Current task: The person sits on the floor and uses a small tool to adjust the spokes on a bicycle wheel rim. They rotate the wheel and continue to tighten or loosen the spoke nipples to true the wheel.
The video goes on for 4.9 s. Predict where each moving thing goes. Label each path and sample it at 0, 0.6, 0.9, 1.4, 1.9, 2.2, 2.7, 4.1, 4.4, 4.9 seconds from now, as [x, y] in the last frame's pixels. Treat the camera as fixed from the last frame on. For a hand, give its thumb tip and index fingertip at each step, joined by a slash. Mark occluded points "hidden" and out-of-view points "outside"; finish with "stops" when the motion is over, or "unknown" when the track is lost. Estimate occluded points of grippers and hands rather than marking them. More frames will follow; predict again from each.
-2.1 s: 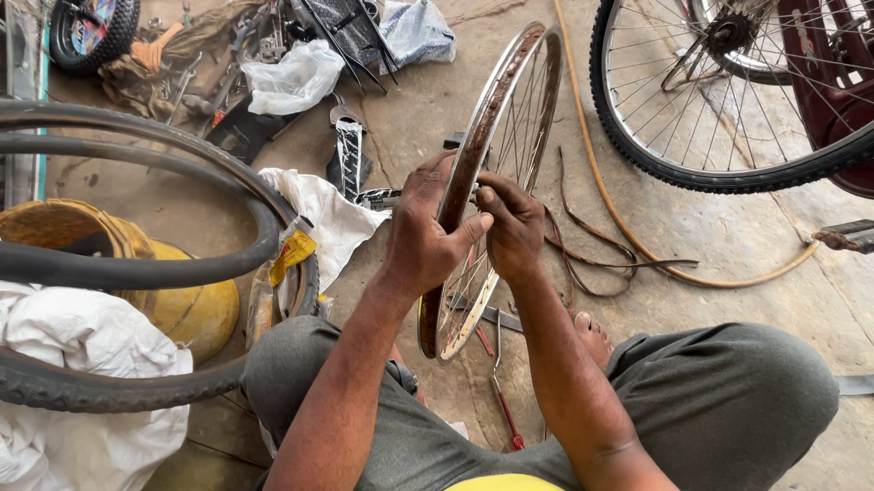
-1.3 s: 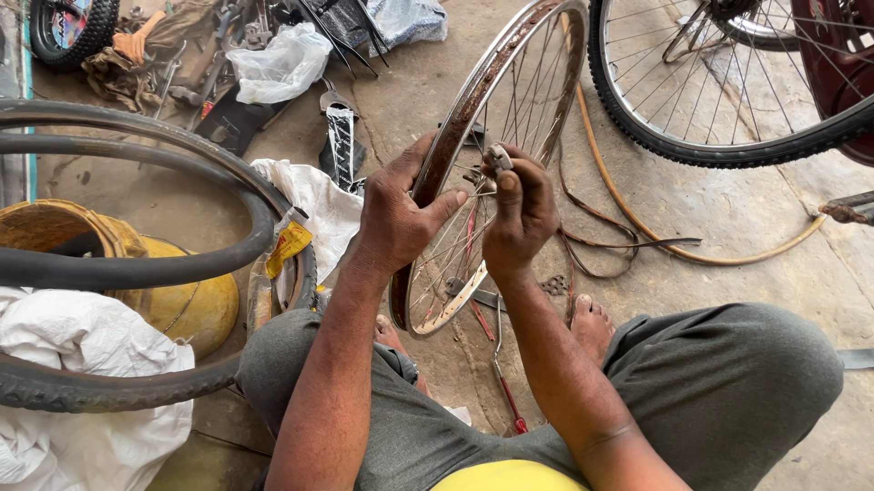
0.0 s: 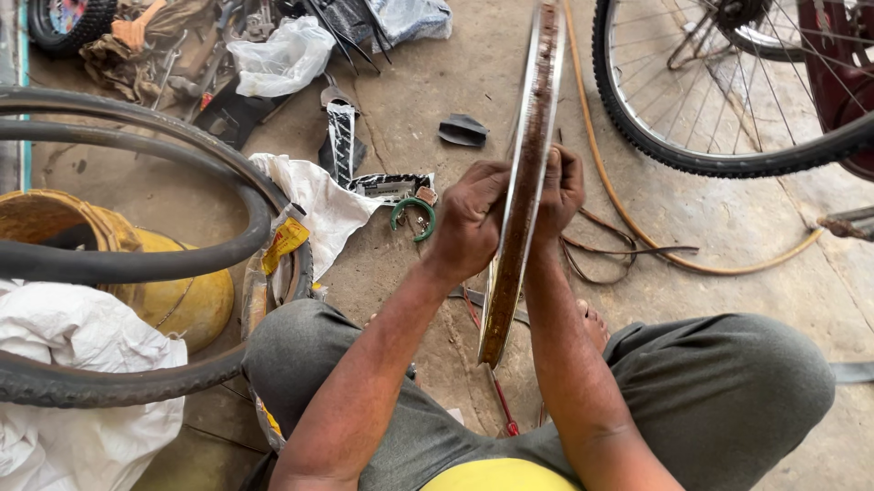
rusty spoked bicycle wheel rim: [522, 177] [530, 171] [496, 167] [487, 168] [484, 170] [474, 173] [474, 179] [478, 184] [482, 185] [458, 185]
small metal spoke wrench: hidden hidden [498, 156] [431, 177] [457, 172] [474, 167] [447, 169] [457, 171] [467, 179] [431, 180]
left hand: [525, 192]/[535, 177] [496, 171]/[509, 137] [451, 197]/[441, 150] [413, 193]/[410, 146] [454, 202]/[435, 144] [453, 203]/[434, 140] [439, 197]/[423, 158] [464, 211]/[443, 151] [471, 213]/[449, 152] [440, 197]/[426, 153]
right hand: [557, 149]/[544, 149] [567, 149]/[553, 149] [514, 163]/[507, 158] [435, 186]/[432, 173] [464, 172]/[453, 154] [480, 186]/[484, 172] [455, 179]/[444, 167] [468, 166]/[451, 167] [459, 184]/[457, 166] [442, 198]/[434, 175]

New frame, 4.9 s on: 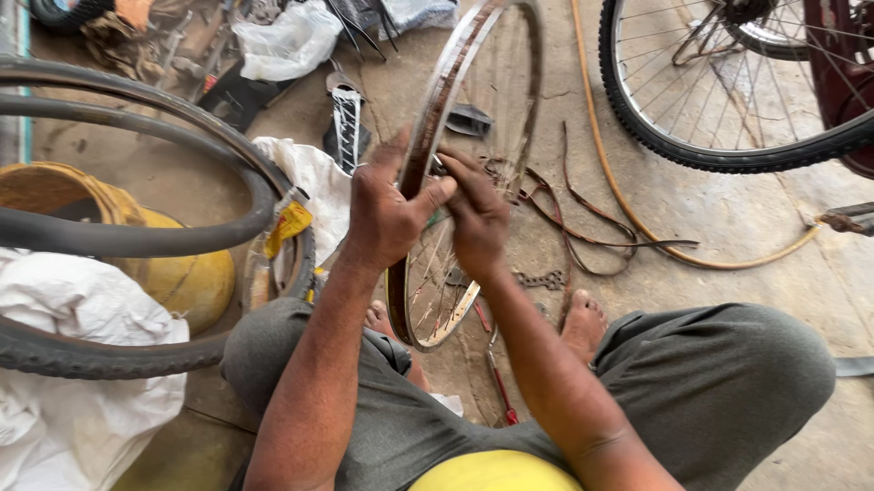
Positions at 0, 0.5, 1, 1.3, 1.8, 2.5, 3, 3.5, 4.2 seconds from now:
rusty spoked bicycle wheel rim: [466, 170] [493, 174] [485, 170] [488, 172] [474, 176] [477, 179] [467, 183] [475, 193] [491, 197]
small metal spoke wrench: [438, 165] [457, 164] [475, 163] [483, 175] hidden hidden [459, 168] [461, 178] hidden
left hand: [448, 181]/[435, 137] [486, 208]/[459, 134] [482, 195]/[453, 128] [505, 194]/[473, 140] [481, 191]/[456, 153] [479, 200]/[460, 153] [470, 178]/[446, 148] [463, 197]/[447, 136] [479, 223]/[474, 144]
right hand: [449, 183]/[441, 160] [487, 154]/[466, 168] [463, 182]/[471, 157] [477, 166]/[489, 182] [468, 190]/[450, 157] [457, 188]/[455, 164] [464, 182]/[466, 178] [466, 183]/[457, 175] [479, 162]/[459, 172]

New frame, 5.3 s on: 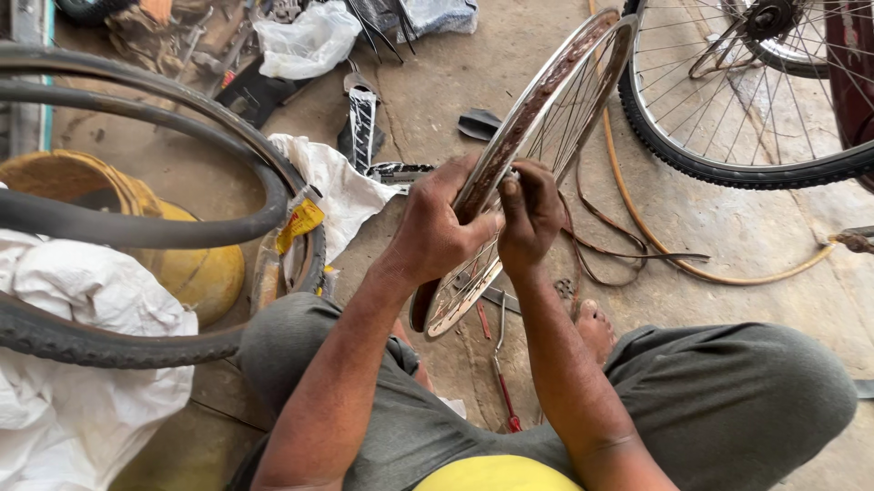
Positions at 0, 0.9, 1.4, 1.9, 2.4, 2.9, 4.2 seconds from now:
rusty spoked bicycle wheel rim: [522, 175] [516, 172] [516, 173] [499, 181] [499, 185] [512, 189] [511, 185]
small metal spoke wrench: [511, 175] [487, 178] hidden hidden hidden hidden hidden
left hand: [489, 214]/[490, 166] [509, 219]/[488, 144] [516, 216]/[493, 147] [499, 192]/[482, 152] [503, 199]/[487, 147] [515, 208]/[491, 144] [520, 216]/[501, 140]
right hand: [513, 181]/[508, 173] [496, 192]/[487, 174] [505, 165]/[488, 190] [461, 199]/[472, 193] [482, 205]/[486, 201] [501, 183]/[502, 166] [512, 169]/[493, 160]

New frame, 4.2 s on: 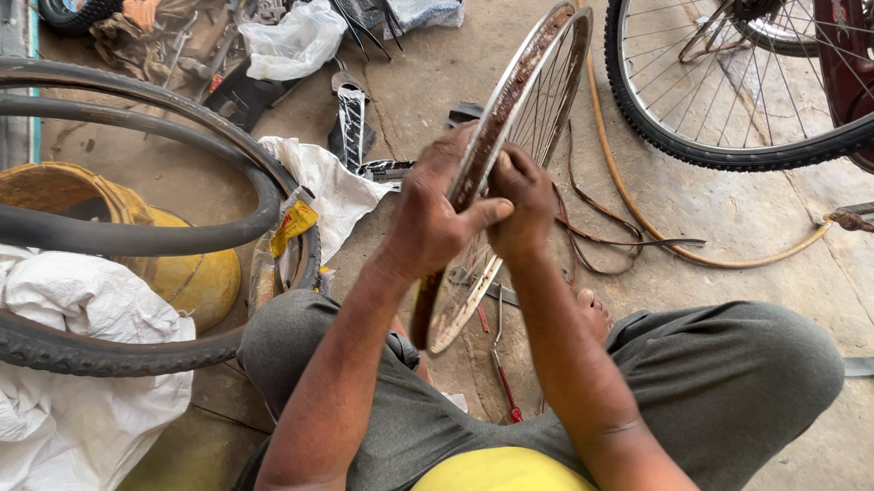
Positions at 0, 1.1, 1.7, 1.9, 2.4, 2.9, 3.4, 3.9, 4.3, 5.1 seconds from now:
rusty spoked bicycle wheel rim: [501, 177] [497, 180] [493, 179] [492, 179] [490, 185] [502, 157] [516, 159] [502, 158] stops
small metal spoke wrench: hidden hidden hidden hidden [500, 146] [477, 170] [482, 168] [487, 167] [490, 166] hidden
left hand: [511, 208]/[488, 132] [497, 198]/[472, 124] [500, 198]/[473, 138] [506, 196]/[477, 135] [479, 199]/[467, 160] [475, 190]/[459, 151] [507, 209]/[486, 137] [496, 198]/[475, 152] [505, 191]/[480, 144] [505, 194]/[474, 135]
right hand: [503, 161]/[483, 153] [478, 180]/[468, 146] [478, 172]/[482, 153] [481, 176]/[491, 159] [509, 160]/[505, 155] [487, 178]/[482, 166] [512, 158]/[492, 163] [494, 169]/[482, 160] [487, 171]/[483, 168] [480, 183]/[480, 176]

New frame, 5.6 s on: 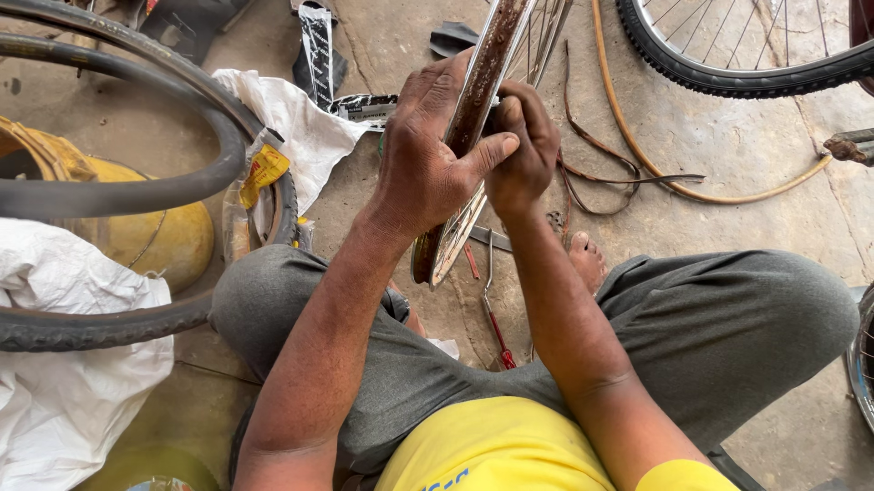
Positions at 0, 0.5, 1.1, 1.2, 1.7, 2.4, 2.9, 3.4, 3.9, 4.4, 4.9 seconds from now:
rusty spoked bicycle wheel rim: [489, 116] [503, 93] [494, 99] [487, 102] [508, 101] [515, 110] [486, 105] [499, 100] [499, 103] [528, 110] [537, 109]
left hand: [514, 142]/[477, 54] [518, 150]/[487, 70] [515, 140]/[486, 54] [507, 139]/[477, 52] [518, 145]/[500, 76] [538, 168]/[510, 55] [493, 130]/[459, 71] [516, 142]/[486, 64] [476, 111]/[492, 91] [518, 114]/[531, 94] [534, 107]/[539, 90]
right hand: [518, 98]/[497, 84] [512, 129]/[488, 83] [475, 100]/[490, 76] [470, 104]/[492, 79] [518, 103]/[509, 100] [533, 94]/[524, 80] [493, 131]/[484, 107] [519, 109]/[508, 102] [511, 93]/[504, 93] [541, 86]/[532, 90] [556, 86]/[548, 88]

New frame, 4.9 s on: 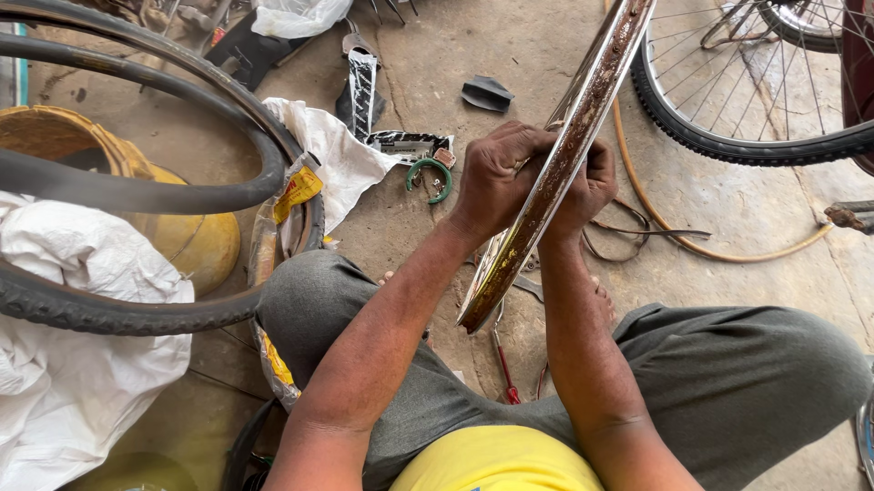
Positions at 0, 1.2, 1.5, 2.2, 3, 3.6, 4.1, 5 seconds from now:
rusty spoked bicycle wheel rim: [560, 157] [561, 163] [537, 156] [526, 139] [521, 156] [529, 140] [544, 137] [543, 141]
left hand: [558, 154]/[564, 140] [565, 206]/[546, 121] [566, 199]/[527, 99] [502, 169]/[490, 95] [544, 189]/[522, 128] [558, 176]/[531, 117] [563, 187]/[540, 119] [557, 190]/[536, 110]
right hand: [578, 139]/[570, 139] [583, 151]/[589, 133] [538, 147]/[541, 131] [459, 143]/[454, 142] [539, 165]/[532, 156] [540, 157]/[538, 141] [553, 166]/[555, 152] [550, 141]/[531, 132]

